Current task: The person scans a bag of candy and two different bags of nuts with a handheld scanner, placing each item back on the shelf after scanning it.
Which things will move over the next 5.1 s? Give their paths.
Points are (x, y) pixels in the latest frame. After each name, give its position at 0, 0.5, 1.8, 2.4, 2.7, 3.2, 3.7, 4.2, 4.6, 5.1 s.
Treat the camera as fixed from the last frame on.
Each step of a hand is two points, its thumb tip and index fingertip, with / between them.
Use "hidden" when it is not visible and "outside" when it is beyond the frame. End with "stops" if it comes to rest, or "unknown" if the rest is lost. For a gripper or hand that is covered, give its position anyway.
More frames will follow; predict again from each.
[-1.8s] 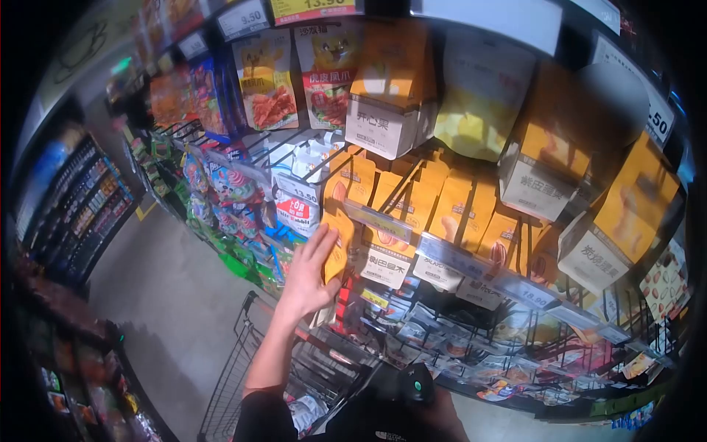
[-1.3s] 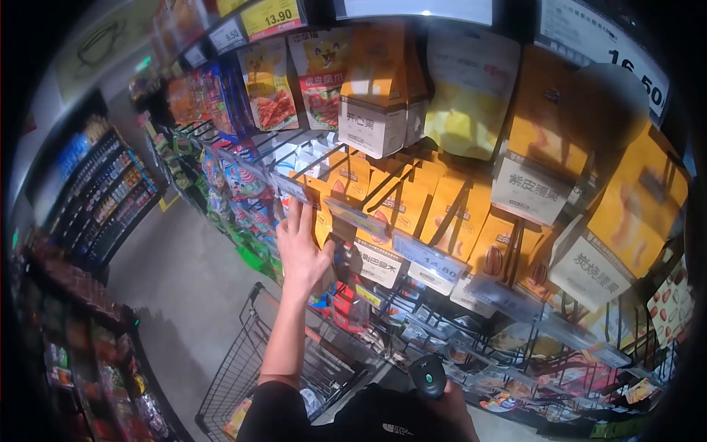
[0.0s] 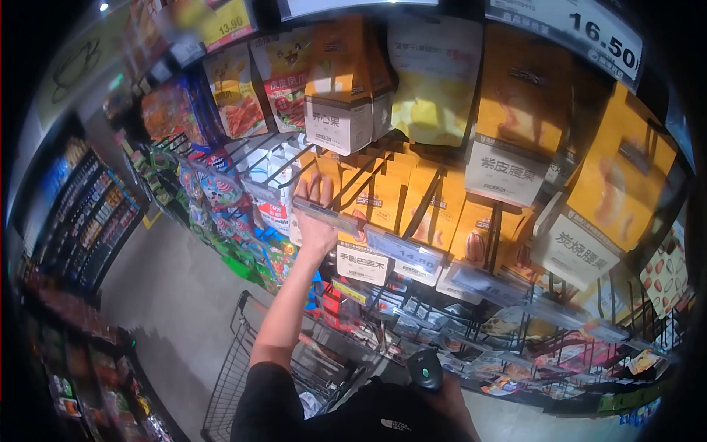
orange and white pecan bag: hidden hidden hidden hidden (272, 441) (272, 441) (274, 438) (233, 436) outside outside
black handheld barcode scanner: (424, 370) (413, 373) (423, 384) (436, 375) (419, 381) (365, 402) (310, 441) outside outside outside
left hand: (335, 206)/(327, 178) (337, 206)/(328, 174) (387, 262)/(360, 232) (385, 251)/(365, 223) (352, 345)/(341, 333) outside outside/(264, 440) (233, 441)/(234, 433) outside outside
right hand: (416, 389)/(421, 369) (406, 392)/(412, 375) (422, 404)/(425, 378) (436, 395)/(433, 373) (421, 400)/(419, 388) (370, 417)/(368, 410) outside outside outside outside

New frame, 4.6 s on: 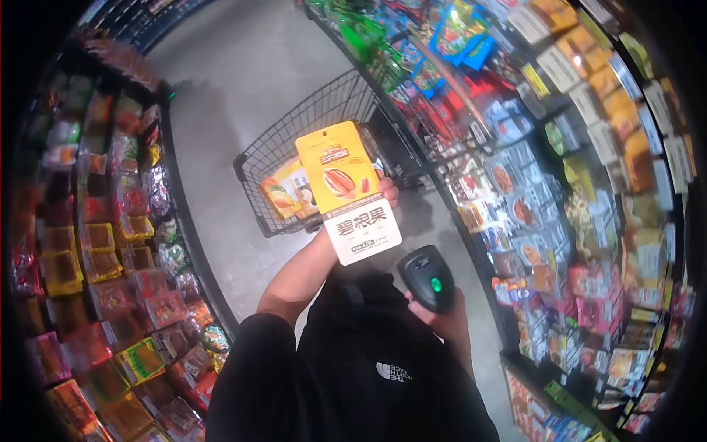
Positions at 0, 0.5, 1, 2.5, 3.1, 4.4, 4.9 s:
orange and white pecan bag: (347, 193) (410, 227) (422, 206) (397, 192) (389, 194) (450, 287) (445, 254)
black handheld barcode scanner: (426, 278) (443, 325) (463, 307) (448, 330) (421, 336) (487, 303) (479, 280)
left hand: (348, 173)/(375, 174) (422, 209)/(448, 225) (423, 183)/(447, 198) (402, 176)/(423, 183) (388, 169)/(415, 176) (452, 269)/(468, 277) (447, 269)/(448, 227)
right hand: (410, 303)/(415, 289) (426, 349)/(439, 329) (448, 326)/(457, 314) (430, 355)/(453, 326) (417, 349)/(448, 312) (474, 319)/(467, 292) (471, 293)/(463, 277)

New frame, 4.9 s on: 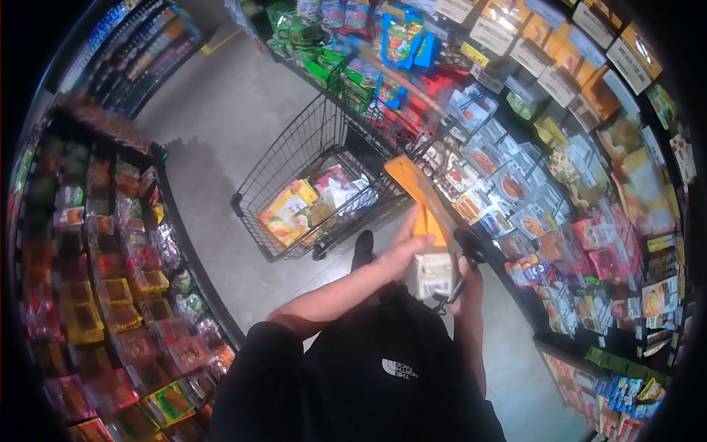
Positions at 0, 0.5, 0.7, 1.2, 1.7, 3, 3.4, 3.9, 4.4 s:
orange and white pecan bag: (428, 230) (375, 190) (375, 189) (401, 210) (468, 230) (569, 130) (564, 110) (576, 116) (575, 120)
black handheld barcode scanner: (468, 248) (437, 286) (441, 288) (494, 261) (512, 281) (572, 218) (584, 214) (589, 221) (582, 222)
left hand: (428, 240)/(425, 205) (379, 189)/(366, 163) (379, 190)/(368, 162) (408, 233)/(423, 207) (474, 202)/(488, 195) (588, 85)/(587, 82) (591, 91)/(592, 88) (598, 86)/(598, 87) (600, 91)/(601, 90)
right hand: (463, 261)/(453, 251) (422, 317)/(426, 300) (424, 318)/(429, 304) (476, 279)/(478, 259) (490, 293)/(490, 279) (559, 227)/(562, 217) (576, 226)/(576, 217) (580, 234)/(583, 224) (572, 235)/(575, 226)

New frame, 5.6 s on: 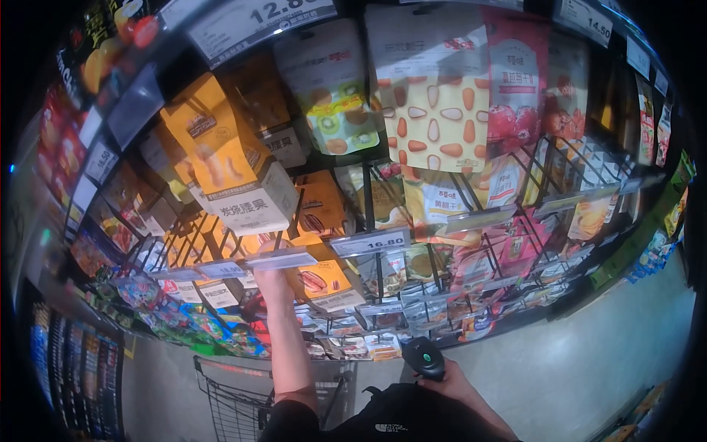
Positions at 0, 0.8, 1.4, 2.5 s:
orange and white pecan bag: (323, 276) (327, 271) (320, 229) (312, 238)
black handheld barcode scanner: (422, 357) (415, 362) (434, 355) (409, 390)
left hand: (281, 245)/(280, 240) (285, 236)/(286, 239) (295, 233)/(275, 224) (272, 418)/(261, 416)
right hand: (419, 383)/(419, 369) (412, 388)/(414, 369) (425, 380)/(429, 364) (425, 405)/(411, 394)

